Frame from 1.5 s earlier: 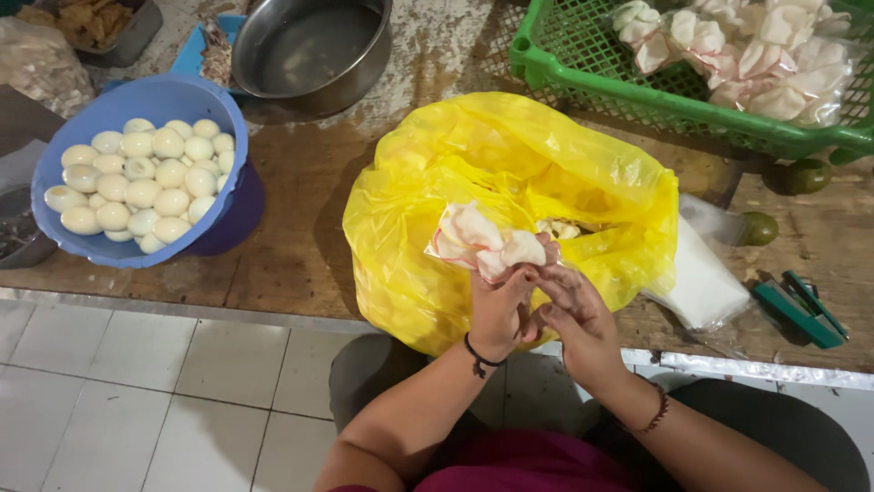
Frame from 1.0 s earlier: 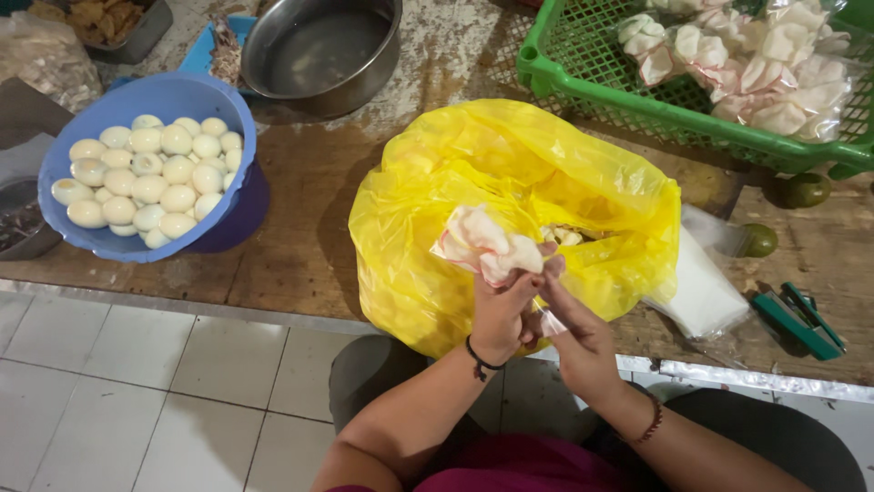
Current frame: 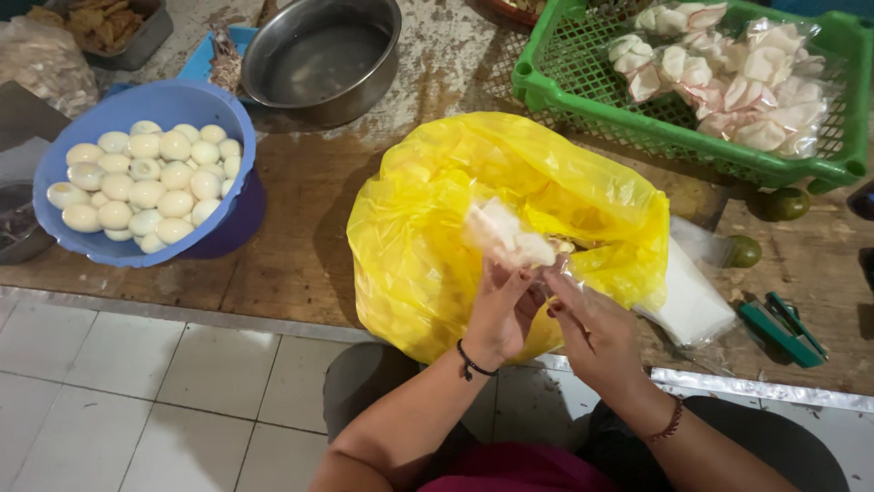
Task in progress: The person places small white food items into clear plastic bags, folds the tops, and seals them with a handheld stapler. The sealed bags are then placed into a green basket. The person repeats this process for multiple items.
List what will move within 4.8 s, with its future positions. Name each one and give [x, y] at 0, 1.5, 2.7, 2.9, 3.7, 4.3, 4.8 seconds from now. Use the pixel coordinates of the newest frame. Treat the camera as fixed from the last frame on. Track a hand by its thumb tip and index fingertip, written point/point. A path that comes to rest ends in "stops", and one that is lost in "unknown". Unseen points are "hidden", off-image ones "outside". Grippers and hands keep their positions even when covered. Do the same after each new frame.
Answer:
clear plastic bag of white crackers: [508, 238] [440, 228] [406, 226] [408, 225] [405, 224] [418, 227] [438, 231]
small white cracker: hidden hidden hidden hidden [572, 248] [523, 273] [504, 254]
left hand: [525, 270]/[528, 257] [452, 237]/[446, 206] [420, 239]/[410, 208] [418, 236]/[410, 207] [425, 232]/[418, 200] [435, 235]/[414, 207] [458, 241]/[433, 210]
right hand: [559, 306]/[549, 273] [568, 300]/[535, 278] [569, 260]/[569, 252] [554, 256]/[552, 246] [593, 260]/[596, 259] [538, 297]/[541, 290] [526, 289]/[516, 278]

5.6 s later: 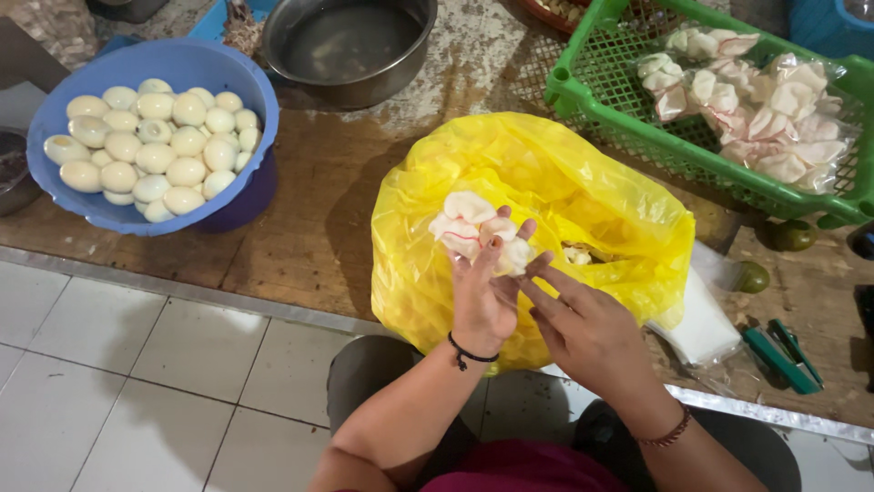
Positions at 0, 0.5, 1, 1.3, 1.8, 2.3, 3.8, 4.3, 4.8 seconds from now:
clear plastic bag of white crackers: [478, 232] [469, 231] [416, 219] [419, 220] [422, 218] [430, 218] [451, 224] stops
small white cracker: [515, 256] [504, 249] [454, 235] [454, 238] [458, 237] [466, 236] [489, 248] stops
white cracker with pink edge: hidden hidden hidden hidden hidden hidden [559, 278] [563, 270] [578, 271]
left hand: [497, 242]/[481, 212] [491, 238]/[474, 211] [432, 224]/[415, 196] [432, 227]/[417, 199] [436, 226]/[419, 198] [446, 225]/[433, 198] [464, 225]/[449, 202] [470, 227]/[450, 210] [424, 231]/[453, 202]
right hand: [538, 315]/[526, 281] [541, 320]/[518, 282] [612, 263]/[603, 248] [583, 254]/[571, 244] [572, 267]/[573, 237] [567, 256]/[566, 232] [565, 305]/[572, 298] [564, 293]/[570, 284] [578, 295]/[591, 287]

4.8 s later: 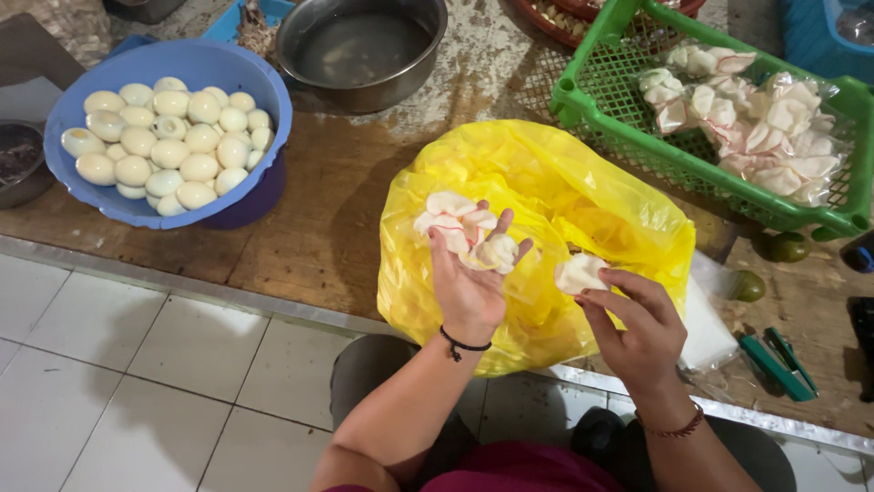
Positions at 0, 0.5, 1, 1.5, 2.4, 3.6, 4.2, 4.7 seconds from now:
clear plastic bag of white crackers: [462, 230] [460, 229] [473, 234] [480, 236] [492, 241] [439, 224] [432, 224] [440, 224]
white cracker with pink edge: [580, 275] [577, 291] [550, 279] [534, 259] [528, 258] [478, 235] [471, 234] [479, 234]
left hand: [430, 232]/[460, 205] [423, 232]/[453, 203] [440, 240]/[475, 214] [439, 242]/[475, 211] [466, 240]/[500, 215] [460, 234]/[427, 202] [453, 232]/[415, 200] [463, 233]/[424, 201]
right hand: [580, 297]/[593, 290] [576, 315]/[586, 312] [553, 300]/[571, 302] [546, 295]/[545, 287] [549, 296]/[545, 279] [602, 261]/[597, 249] [557, 255]/[559, 249] [563, 271]/[560, 253]

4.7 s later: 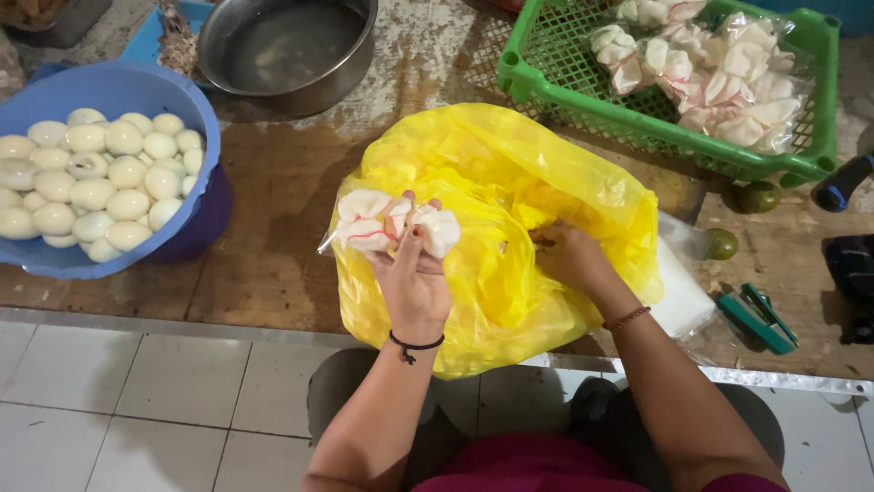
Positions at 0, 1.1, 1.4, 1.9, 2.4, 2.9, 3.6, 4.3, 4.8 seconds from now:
clear plastic bag of white crackers: [393, 225] [438, 229] [442, 229] [437, 227] [450, 232] [447, 233] [449, 223] [444, 216] [443, 217]
white cracker with pink edge: [436, 230] [487, 243] [490, 243] [483, 240] [497, 242] [488, 234] [483, 235] [472, 224] [471, 225]
white cracker with green edge: hidden [518, 280] [511, 278] [532, 273] [518, 275] [500, 266] [502, 257] [471, 255] [471, 256]
left hand: [417, 232]/[374, 202] [470, 250]/[396, 210] [471, 243]/[416, 208] [458, 236]/[423, 205] [473, 245]/[439, 214] [476, 246]/[429, 211] [486, 253]/[453, 212] [489, 255]/[427, 211] [493, 260]/[418, 214]
right hand: [534, 251]/[528, 233] [541, 277]/[553, 275] [534, 278]/[545, 273] [556, 281]/[559, 277] [535, 279]/[542, 288] [517, 284]/[506, 278] [521, 290]/[498, 277] [517, 303]/[485, 278] [537, 269]/[551, 236]

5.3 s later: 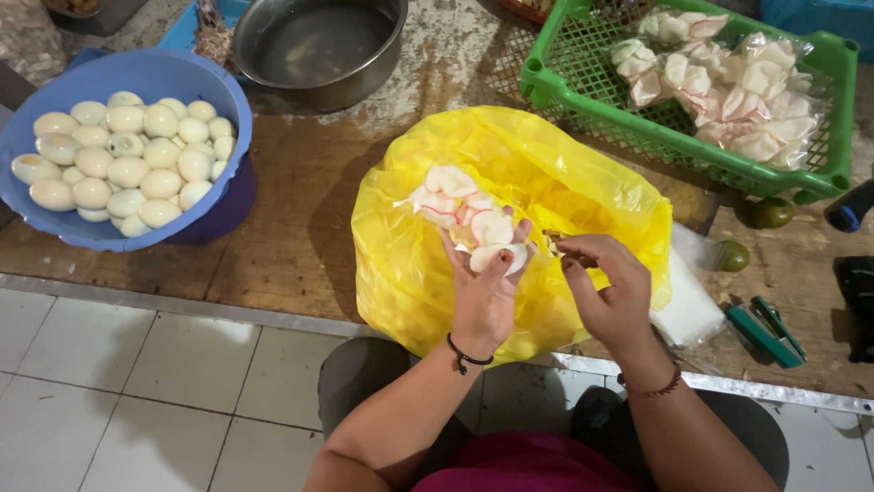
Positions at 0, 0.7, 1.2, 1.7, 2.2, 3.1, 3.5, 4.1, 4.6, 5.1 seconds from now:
clear plastic bag of white crackers: [468, 219] [431, 207] [434, 207] [441, 207] [440, 207] [438, 208] [446, 215] [460, 225] [452, 225] [554, 243]
white cracker with pink edge: [492, 227] [456, 223] [458, 221] [463, 222] [463, 224] [461, 220] [471, 226] [479, 228] [469, 225] hidden
white cracker with green edge: [496, 258] [463, 254] [466, 250] [469, 251] [469, 253] [469, 249] [479, 256] [488, 258] [480, 253] hidden
thin white cracker: hidden hidden [581, 243] hidden hidden [563, 279] [519, 273] [513, 248] [501, 241] hidden
left hand: [507, 256]/[452, 208] [473, 250]/[409, 204] [475, 246]/[413, 201] [479, 249]/[419, 200] [478, 248]/[419, 201] [477, 245]/[419, 203] [485, 251]/[427, 214] [495, 255]/[439, 222] [490, 250]/[439, 216] [421, 273]/[451, 213]
right hand: [571, 259]/[568, 246] [568, 244]/[567, 239] [604, 237]/[596, 232] [576, 259]/[571, 250] [551, 249]/[555, 238] [577, 287]/[569, 278] [532, 272]/[531, 271] [535, 250]/[530, 254] [512, 279]/[515, 235] [663, 263]/[647, 251]

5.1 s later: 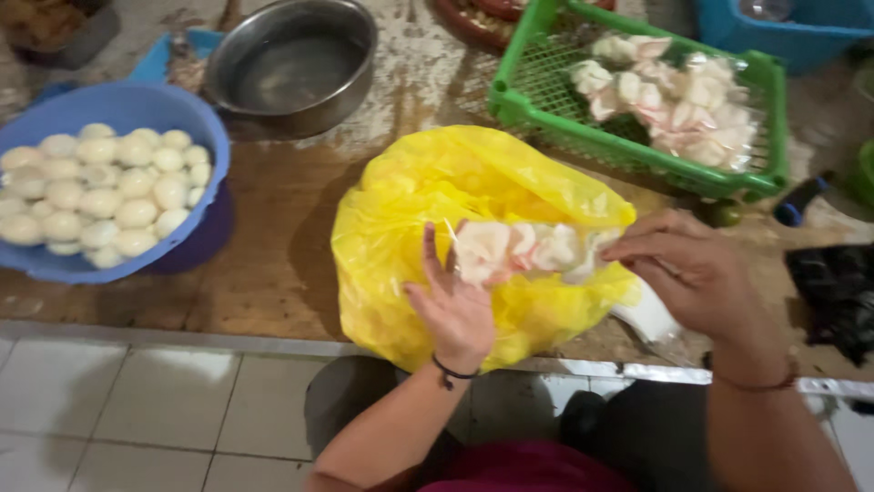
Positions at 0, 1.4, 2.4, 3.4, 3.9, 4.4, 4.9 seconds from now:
clear plastic bag of white crackers: [527, 251] [574, 322] [550, 334] [515, 357] [531, 372] [541, 333] [574, 330]
left hand: [402, 287]/[428, 229] [573, 328]/[581, 298] [558, 308]/[563, 298] [478, 291]/[476, 302] [528, 302]/[544, 307] [531, 292]/[533, 282] [579, 309]/[574, 290]
right hand: [628, 264]/[612, 253] [611, 332]/[593, 313] [597, 323]/[599, 313] [608, 299]/[598, 286] [588, 330]/[581, 293] [612, 309]/[610, 280] [625, 310]/[628, 301]

